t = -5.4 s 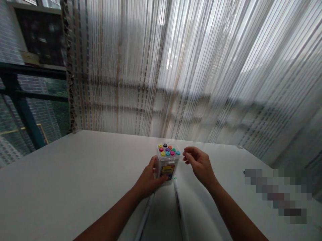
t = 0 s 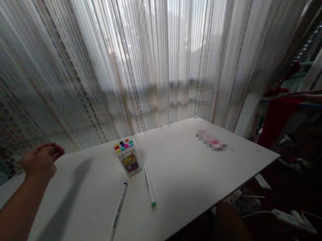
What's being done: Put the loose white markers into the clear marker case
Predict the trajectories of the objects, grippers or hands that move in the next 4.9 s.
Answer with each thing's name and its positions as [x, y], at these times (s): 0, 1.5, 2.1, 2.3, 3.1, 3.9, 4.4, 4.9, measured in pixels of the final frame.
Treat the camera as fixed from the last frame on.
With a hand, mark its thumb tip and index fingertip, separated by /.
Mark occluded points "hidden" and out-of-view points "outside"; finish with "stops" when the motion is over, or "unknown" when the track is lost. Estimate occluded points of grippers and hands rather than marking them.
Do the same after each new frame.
clear plastic marker case: [129, 158] [129, 158] [129, 158] [129, 158] [129, 158] [129, 158] [128, 157] [124, 153]

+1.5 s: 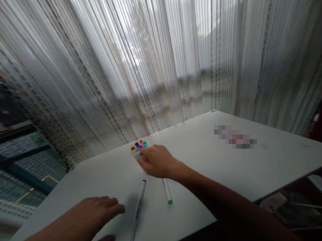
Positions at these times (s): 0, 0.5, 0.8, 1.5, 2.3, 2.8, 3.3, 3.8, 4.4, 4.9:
clear plastic marker case: [140, 151] [140, 151] [140, 151] [140, 151] [140, 151] [143, 157] [139, 153] [141, 156] [143, 158] [144, 155]
right hand: [134, 158]/[138, 160] [162, 154]/[160, 158] [162, 156]/[160, 159] [146, 139]/[145, 143] [160, 157]/[159, 160] [149, 141]/[149, 143] [149, 143]/[148, 138] [150, 145]/[151, 142] [149, 147]/[152, 146] [159, 142]/[153, 149]

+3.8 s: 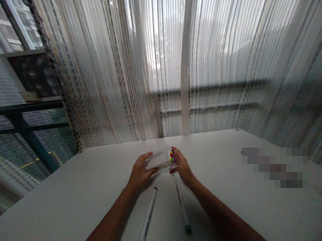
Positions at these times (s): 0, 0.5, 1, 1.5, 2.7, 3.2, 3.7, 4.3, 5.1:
clear plastic marker case: [160, 160] [163, 163] [164, 159] [161, 159] [158, 159] [158, 159] [158, 159] [160, 159] [168, 165]
left hand: [155, 167]/[152, 153] [159, 168]/[155, 154] [155, 161]/[146, 149] [148, 156]/[141, 146] [140, 153]/[134, 146] [139, 152]/[135, 146] [140, 152]/[136, 147] [144, 153]/[143, 148] [162, 171]/[161, 164]
right hand: [172, 150]/[169, 147] [169, 152]/[170, 152] [178, 149]/[171, 155] [178, 150]/[171, 157] [176, 153]/[175, 154] [178, 154]/[178, 154] [179, 154]/[179, 154] [180, 151]/[181, 154] [184, 142]/[177, 141]

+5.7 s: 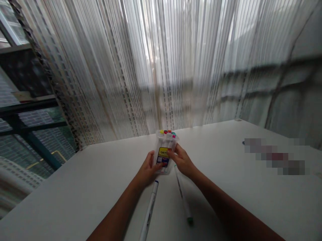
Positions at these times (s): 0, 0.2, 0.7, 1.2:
left hand: [163, 162]/[160, 153] [165, 169]/[162, 154] stops
right hand: [166, 149]/[163, 142] [163, 156]/[161, 145] [175, 167]/[169, 157] [176, 169]/[174, 168]

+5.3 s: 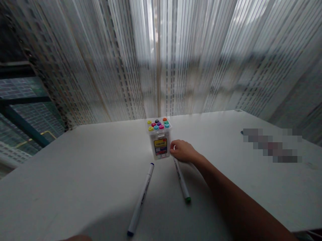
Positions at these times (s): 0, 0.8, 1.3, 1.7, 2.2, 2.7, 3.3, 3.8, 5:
white marker with green ends: [182, 179] [182, 179] [182, 179] [182, 179] [186, 182] [202, 109] [158, 107] [155, 123] hidden
white marker with blue ends: [142, 197] [142, 197] [142, 197] [142, 197] [142, 197] [142, 197] [142, 197] [142, 197] [151, 180]
right hand: [171, 150]/[170, 150] [171, 151]/[169, 151] [171, 151]/[169, 150] [172, 151]/[169, 152] [175, 156]/[173, 151] [212, 108]/[207, 114] [165, 99]/[164, 106] [160, 118]/[159, 124] [167, 155]/[162, 139]

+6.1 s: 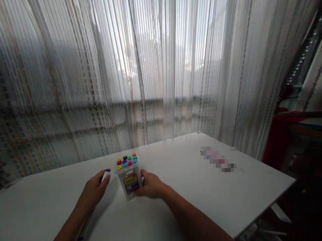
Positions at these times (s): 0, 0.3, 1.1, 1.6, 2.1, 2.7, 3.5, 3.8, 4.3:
white marker with blue ends: [96, 200] [89, 178] [139, 154] hidden hidden hidden hidden hidden hidden
left hand: [111, 172]/[111, 172] [87, 153]/[83, 151] [135, 152]/[130, 153] [133, 160]/[133, 157] [132, 162]/[131, 159] [133, 163]/[130, 163] stops

